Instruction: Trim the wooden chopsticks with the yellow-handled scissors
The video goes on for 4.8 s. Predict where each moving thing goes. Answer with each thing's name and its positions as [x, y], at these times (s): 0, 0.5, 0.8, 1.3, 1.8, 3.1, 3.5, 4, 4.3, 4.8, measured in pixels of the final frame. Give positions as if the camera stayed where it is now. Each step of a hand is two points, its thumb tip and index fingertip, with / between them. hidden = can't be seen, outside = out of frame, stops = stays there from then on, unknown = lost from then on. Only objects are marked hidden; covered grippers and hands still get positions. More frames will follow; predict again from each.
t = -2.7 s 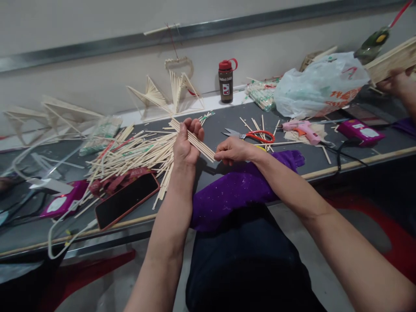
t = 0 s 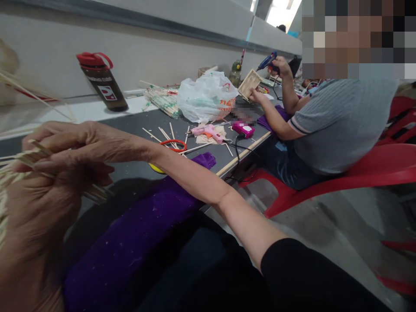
bundle of short wooden chopsticks: [68, 173] [74, 172] [76, 173] [118, 167] [117, 162] [116, 168] [104, 169] [96, 166] [94, 163] [86, 165]
left hand: [81, 150]/[103, 167] [96, 152]/[114, 172] [95, 157]/[112, 164] [131, 182]/[141, 181] [133, 181]/[141, 172] [134, 185]/[142, 176] [125, 180]/[133, 179] [122, 172]/[131, 175] [124, 173]/[131, 174] [121, 170]/[131, 176]
right hand: [31, 173]/[30, 172] [5, 192]/[33, 171] outside/[60, 165] [75, 150]/[89, 159] [94, 156]/[94, 160] [86, 164]/[91, 169] [58, 160]/[87, 163] [51, 160]/[82, 162] [46, 160]/[83, 161] [30, 150]/[84, 157]

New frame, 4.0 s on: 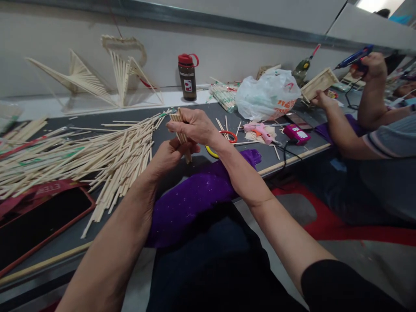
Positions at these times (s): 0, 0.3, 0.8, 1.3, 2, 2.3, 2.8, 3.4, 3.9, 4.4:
bundle of short wooden chopsticks: [181, 136] [181, 134] [179, 133] [183, 134] [183, 138] [182, 141] [182, 141] [180, 140] [182, 147] [172, 151]
left hand: [195, 145]/[198, 149] [195, 146]/[197, 148] [195, 143]/[198, 149] [197, 148]/[195, 154] [195, 153]/[196, 156] [196, 152]/[196, 154] [196, 152]/[196, 154] [191, 142]/[192, 154] [192, 151]/[192, 160] [185, 143]/[186, 148]
right hand: [163, 125]/[175, 131] [163, 124]/[176, 130] [161, 116]/[180, 127] [162, 126]/[178, 130] [169, 135]/[179, 136] [173, 137]/[182, 139] [173, 139]/[181, 140] [169, 130]/[180, 136] [178, 121]/[182, 125] [170, 125]/[174, 129]

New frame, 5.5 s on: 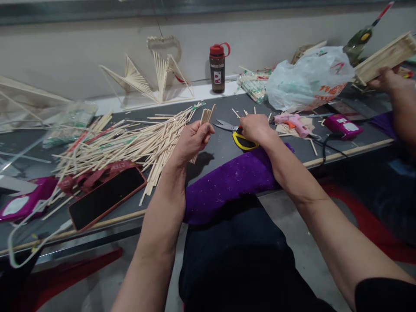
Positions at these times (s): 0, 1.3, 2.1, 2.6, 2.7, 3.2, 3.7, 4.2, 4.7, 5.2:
bundle of short wooden chopsticks: [201, 133] [187, 124] [194, 123] [195, 122] [195, 123] [198, 123] [199, 124] [203, 147] [181, 147] [207, 143]
yellow-handled scissors: [239, 133] [232, 115] [226, 127] [227, 127] [227, 128] [227, 130] [229, 131] [241, 120] stops
left hand: [211, 123]/[212, 133] [193, 112]/[197, 123] [195, 121]/[200, 128] [198, 122]/[201, 131] [199, 122]/[202, 131] [200, 125]/[203, 133] [203, 125]/[204, 132] [213, 137]/[209, 130] [189, 140]/[188, 132] [215, 144]/[217, 134]
right hand: [245, 129]/[243, 127] [226, 131]/[221, 106] [222, 142]/[216, 121] [223, 141]/[216, 123] [223, 141]/[216, 123] [227, 138]/[219, 128] [227, 136]/[220, 130] [239, 134]/[229, 123] [236, 135]/[227, 123] [240, 135]/[229, 123]

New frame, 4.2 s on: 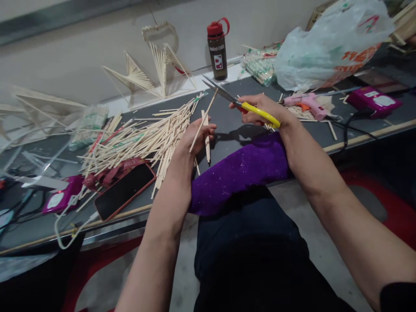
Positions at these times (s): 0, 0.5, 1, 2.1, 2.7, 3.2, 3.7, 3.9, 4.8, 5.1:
bundle of short wooden chopsticks: [207, 139] [186, 140] [212, 134] [215, 143] stops
yellow-handled scissors: [244, 106] [241, 108] [244, 107] [227, 121] [229, 123] [231, 125] [231, 126] [230, 125] [233, 125] [234, 125]
single long wooden chopstick: [203, 120] [201, 123] [206, 123] [195, 115] [194, 113] [199, 122] [201, 123] [201, 122] [204, 122] [204, 122]
left hand: [216, 127]/[212, 120] [192, 132]/[191, 125] [219, 134]/[220, 124] [201, 108]/[201, 113] [205, 111]/[205, 117] [208, 114]/[208, 119] [208, 114]/[208, 119] [207, 114]/[209, 120] [210, 114]/[214, 119] [210, 114]/[214, 121]
right hand: [242, 122]/[232, 111] [240, 123]/[229, 111] [243, 123]/[231, 111] [222, 135]/[217, 115] [227, 132]/[215, 119] [230, 131]/[219, 121] [224, 135]/[218, 118] [224, 136]/[217, 118] [231, 132]/[220, 120] [234, 131]/[222, 120]

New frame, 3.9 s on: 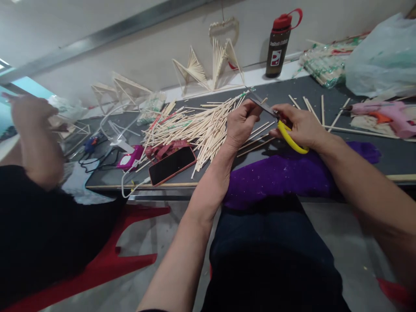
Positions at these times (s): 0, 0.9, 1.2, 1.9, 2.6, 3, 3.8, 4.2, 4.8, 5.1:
yellow-handled scissors: [280, 123] [283, 124] [284, 124] [284, 124] [284, 124] [285, 125] [286, 120] [288, 121] stops
single long wooden chopstick: [250, 115] [253, 116] [253, 116] [253, 116] [253, 116] [254, 117] [253, 118] [256, 118] [259, 116] [261, 115]
left hand: [260, 108]/[260, 114] [263, 108]/[265, 114] [263, 108]/[263, 117] [262, 110]/[264, 114] [263, 108]/[266, 118] [262, 109]/[265, 118] [99, 141]/[84, 138] unknown
right hand: [271, 133]/[267, 114] [279, 131]/[269, 116] [282, 130]/[271, 117] [277, 130]/[271, 116] [274, 133]/[271, 115] [284, 131]/[272, 118] [284, 129]/[276, 110] [287, 128]/[279, 108] [277, 128]/[282, 104] [277, 128]/[282, 105]

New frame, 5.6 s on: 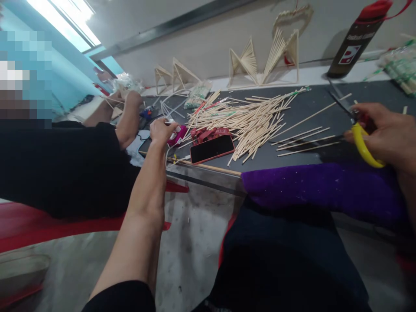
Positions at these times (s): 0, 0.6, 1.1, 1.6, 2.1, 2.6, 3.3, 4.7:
yellow-handled scissors: [356, 125] [356, 128] [358, 126] [354, 129] [351, 127] [383, 114] [380, 120] [359, 125]
left hand: [176, 125]/[171, 128] [167, 117]/[163, 117] unknown
right hand: [338, 131]/[345, 113] [335, 132]/[343, 113] [338, 131]/[350, 109] [340, 134]/[343, 112] [341, 136]/[340, 115] [363, 130]/[356, 112] [359, 136]/[353, 117] [344, 136]/[345, 116]

